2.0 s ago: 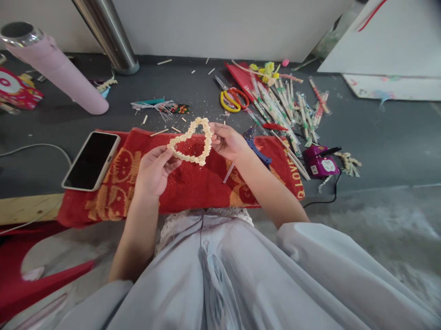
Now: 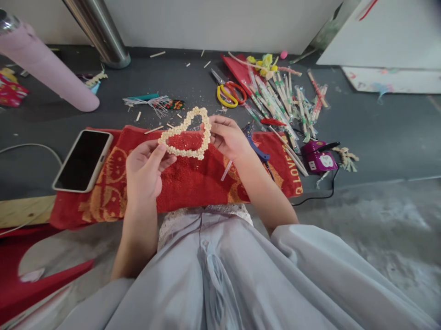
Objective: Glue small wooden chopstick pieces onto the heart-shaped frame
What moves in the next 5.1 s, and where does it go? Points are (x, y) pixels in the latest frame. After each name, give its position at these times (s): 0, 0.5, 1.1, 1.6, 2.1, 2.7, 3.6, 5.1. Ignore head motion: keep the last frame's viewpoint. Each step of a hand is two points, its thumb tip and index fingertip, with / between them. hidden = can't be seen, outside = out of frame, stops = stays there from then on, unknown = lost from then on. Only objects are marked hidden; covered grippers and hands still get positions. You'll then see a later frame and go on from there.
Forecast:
heart-shaped wooden frame: (188, 136) (190, 137) (183, 134) (174, 131) (183, 133) (180, 134) (180, 132) (166, 126)
left hand: (167, 142)/(162, 145) (171, 143)/(165, 147) (164, 141)/(159, 146) (156, 140)/(152, 141) (166, 147)/(162, 142) (159, 143)/(156, 141) (160, 143)/(156, 146) (149, 136)/(143, 142)
right hand: (199, 119)/(204, 127) (198, 119)/(203, 126) (230, 101)/(224, 106) (212, 127)/(212, 131) (193, 143)/(188, 146) (211, 133)/(206, 138) (198, 141)/(196, 141) (239, 104)/(237, 108)

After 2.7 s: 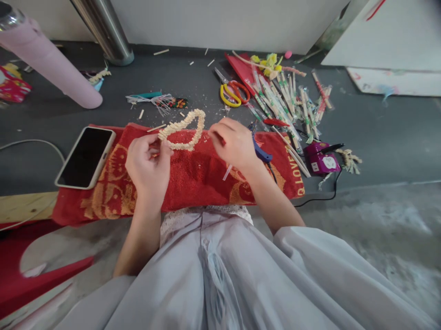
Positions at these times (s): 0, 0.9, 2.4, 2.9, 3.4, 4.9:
heart-shaped wooden frame: (183, 132) (183, 130) (169, 124) (166, 128) (177, 128) (193, 128)
left hand: (162, 141)/(158, 139) (163, 141)/(158, 144) (152, 134)/(146, 140) (152, 137)/(143, 140) (163, 141)/(153, 140) (187, 133)/(178, 119)
right hand: (214, 132)/(209, 137) (201, 139)/(199, 139) (243, 103)/(241, 107) (244, 100)/(254, 102) (261, 106)/(264, 106) (194, 146)/(195, 141)

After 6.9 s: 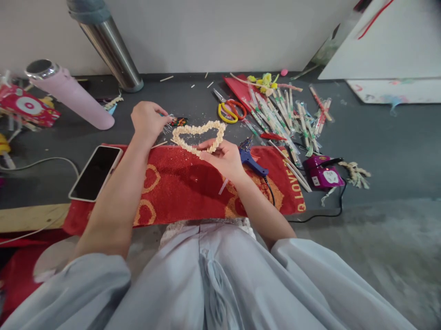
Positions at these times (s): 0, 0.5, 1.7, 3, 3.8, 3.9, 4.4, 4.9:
left hand: (171, 117)/(166, 115) (182, 121)/(174, 94) (183, 137)/(180, 125) (184, 141)/(177, 125) (192, 145)/(186, 139) (194, 146)/(188, 138) (198, 149)/(188, 143) (200, 150)/(189, 144)
right hand: (198, 154)/(201, 148) (201, 151)/(203, 144) (201, 150)/(211, 122) (203, 146)/(213, 119) (198, 147)/(206, 124) (198, 146)/(206, 125) (196, 148)/(208, 127) (195, 146)/(207, 128)

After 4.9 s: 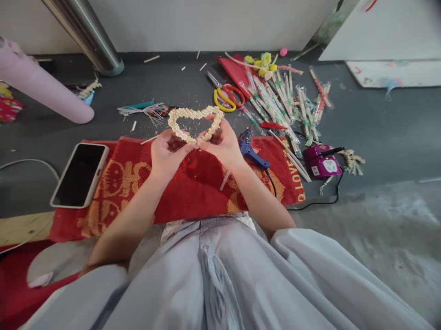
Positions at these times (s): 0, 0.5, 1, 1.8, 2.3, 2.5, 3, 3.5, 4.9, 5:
heart-shaped wooden frame: (196, 125) (191, 122) (192, 122) (197, 120) (202, 120) (201, 120) (201, 120) (198, 128) (182, 113) (181, 113)
left hand: (198, 145)/(185, 139) (192, 140)/(181, 135) (184, 132)/(184, 131) (198, 143)/(192, 143) (200, 142)/(193, 145) (200, 142)/(194, 145) (201, 142)/(195, 145) (195, 137)/(188, 139) (194, 139)/(184, 131) (193, 138)/(184, 132)
right hand: (193, 142)/(204, 119) (198, 141)/(204, 118) (197, 139)/(206, 117) (198, 135)/(208, 128) (197, 137)/(209, 130) (197, 137)/(209, 130) (199, 137)/(210, 128) (201, 139)/(204, 126) (194, 139)/(196, 141) (195, 138)/(196, 141)

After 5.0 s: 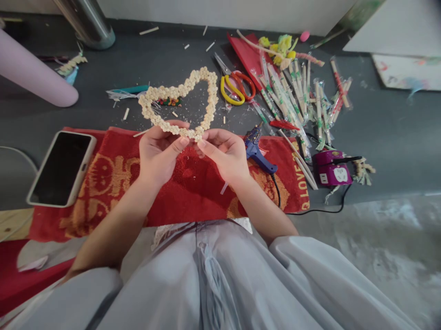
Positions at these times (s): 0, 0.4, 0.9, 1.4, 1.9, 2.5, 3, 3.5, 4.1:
heart-shaped wooden frame: (181, 105) (178, 111) (167, 121) (165, 125) (165, 127) (171, 120) (194, 116) (197, 114) (193, 118)
left hand: (195, 140)/(183, 129) (188, 137)/(181, 131) (194, 155)/(181, 141) (201, 154)/(187, 141) (197, 158)/(189, 141) (191, 153)/(186, 139) (194, 145)/(189, 126) (192, 139)/(184, 128) (173, 126)/(164, 103)
right hand: (197, 141)/(198, 140) (195, 140)/(196, 141) (195, 147)/(194, 140) (195, 148)/(195, 143) (196, 149)/(198, 148) (215, 129)/(197, 137) (216, 124)/(212, 126) (216, 122)/(213, 123) (208, 125)/(210, 125)

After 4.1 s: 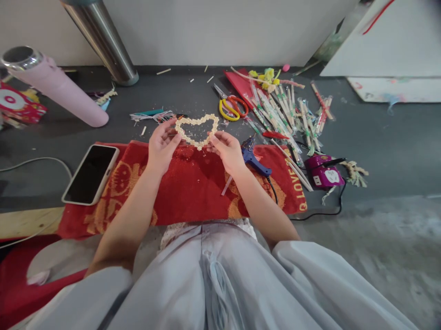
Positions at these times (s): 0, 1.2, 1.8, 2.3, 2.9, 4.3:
left hand: (182, 137)/(175, 121) (186, 146)/(174, 118) (190, 149)/(174, 118) (189, 148)/(174, 117) (188, 147)/(173, 116) (192, 149)/(174, 117)
right hand: (209, 135)/(212, 136) (205, 141)/(215, 117) (204, 143)/(214, 117) (203, 142)/(215, 115) (203, 142)/(215, 115) (200, 143)/(215, 116)

